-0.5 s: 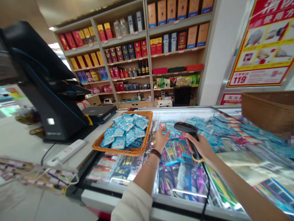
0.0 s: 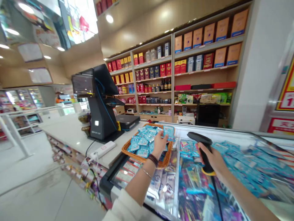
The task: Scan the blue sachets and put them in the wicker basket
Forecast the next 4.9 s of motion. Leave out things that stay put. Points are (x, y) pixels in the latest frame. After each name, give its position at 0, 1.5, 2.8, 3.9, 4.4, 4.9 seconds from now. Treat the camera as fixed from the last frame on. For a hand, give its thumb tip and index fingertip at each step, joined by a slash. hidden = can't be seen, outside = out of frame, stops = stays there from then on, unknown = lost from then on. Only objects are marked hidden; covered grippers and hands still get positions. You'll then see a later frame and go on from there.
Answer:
black handheld barcode scanner: (204, 145) (237, 158) (228, 162) (229, 160) (209, 149) (237, 151)
blue sachet: hidden hidden (197, 142) (200, 145) (156, 127) hidden
right hand: (198, 143)/(201, 152) (232, 151)/(232, 158) (219, 159)/(226, 172) (220, 157)/(226, 169) (202, 145)/(205, 155) (229, 145)/(229, 151)

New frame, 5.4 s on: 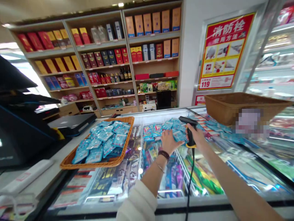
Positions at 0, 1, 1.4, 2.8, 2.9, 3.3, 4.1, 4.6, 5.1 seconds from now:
black handheld barcode scanner: (189, 126) (171, 134) (170, 135) (156, 127) (149, 127) (151, 129) (175, 130) (170, 131) (166, 132)
blue sachet: hidden (155, 132) (156, 131) (130, 122) (119, 122) (121, 131) hidden hidden hidden
blue sachet: hidden hidden hidden hidden hidden hidden (161, 132) (154, 127) (154, 127)
left hand: (183, 142)/(173, 131) (159, 134)/(153, 129) (159, 135)/(153, 130) (130, 123)/(129, 122) (119, 123)/(118, 121) (124, 133)/(121, 123) (160, 137)/(161, 132) (153, 133)/(155, 137) (154, 133)/(157, 136)
right hand: (186, 124)/(186, 128) (167, 134)/(170, 140) (165, 135)/(170, 142) (152, 126)/(154, 130) (144, 125)/(147, 129) (146, 127)/(148, 131) (171, 127)/(173, 132) (165, 130)/(168, 136) (162, 133)/(167, 140)

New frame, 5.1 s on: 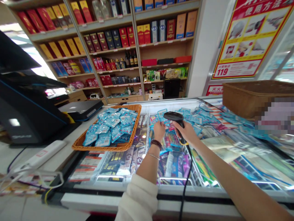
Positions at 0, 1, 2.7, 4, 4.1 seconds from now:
black handheld barcode scanner: (177, 122) (157, 114) (185, 121) (179, 125) (179, 125)
blue sachet: (163, 116) (132, 107) hidden hidden hidden
left hand: (162, 122)/(165, 125) (133, 112)/(135, 116) (162, 119)/(159, 120) (160, 117)/(158, 120) (160, 117)/(158, 120)
right hand: (172, 121)/(177, 129) (153, 112)/(155, 118) (181, 120)/(183, 127) (174, 125)/(179, 134) (174, 125)/(179, 133)

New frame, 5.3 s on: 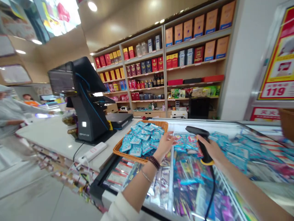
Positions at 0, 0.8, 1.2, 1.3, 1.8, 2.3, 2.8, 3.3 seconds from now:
black handheld barcode scanner: (201, 138) (230, 145) (220, 149) (219, 150) (217, 151) (215, 151) (215, 151) (200, 140)
blue sachet: hidden (208, 147) (194, 137) (193, 136) (188, 134) (188, 134) (188, 134) (176, 126)
left hand: (178, 137)/(174, 132) (207, 152)/(205, 152) (191, 139)/(188, 140) (190, 139)/(187, 140) (186, 138)/(184, 140) (185, 139)/(184, 140) (186, 137)/(184, 141) (174, 127)/(171, 129)
right hand: (195, 135)/(197, 141) (224, 142)/(226, 149) (213, 145)/(218, 155) (212, 146)/(216, 156) (209, 147)/(215, 158) (208, 149)/(213, 158) (208, 148)/(214, 159) (194, 137)/(197, 143)

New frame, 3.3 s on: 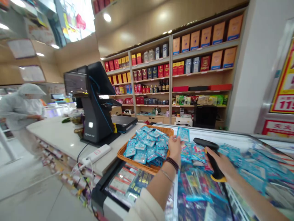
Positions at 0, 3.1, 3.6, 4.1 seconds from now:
black handheld barcode scanner: (209, 152) (233, 164) (232, 163) (225, 159)
blue sachet: hidden hidden (203, 149) (189, 142)
right hand: (203, 147)/(206, 154) (225, 161)/(232, 174) (225, 161)/(231, 174) (218, 153)/(219, 160)

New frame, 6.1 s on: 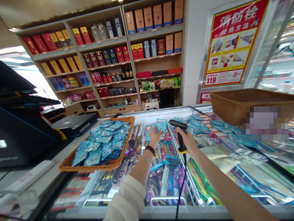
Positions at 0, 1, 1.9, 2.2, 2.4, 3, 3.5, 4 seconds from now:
black handheld barcode scanner: (180, 130) (172, 134) (159, 129) (134, 130) (137, 130) (203, 128) (199, 128) (181, 131)
blue sachet: hidden (158, 127) (135, 123) (102, 129) (99, 129) hidden hidden hidden
right hand: (176, 127)/(177, 132) (167, 133)/(171, 142) (153, 128)/(156, 134) (129, 128)/(132, 133) (131, 129)/(135, 134) (198, 123)/(199, 128) (196, 124)/(197, 129) (177, 130)/(180, 135)

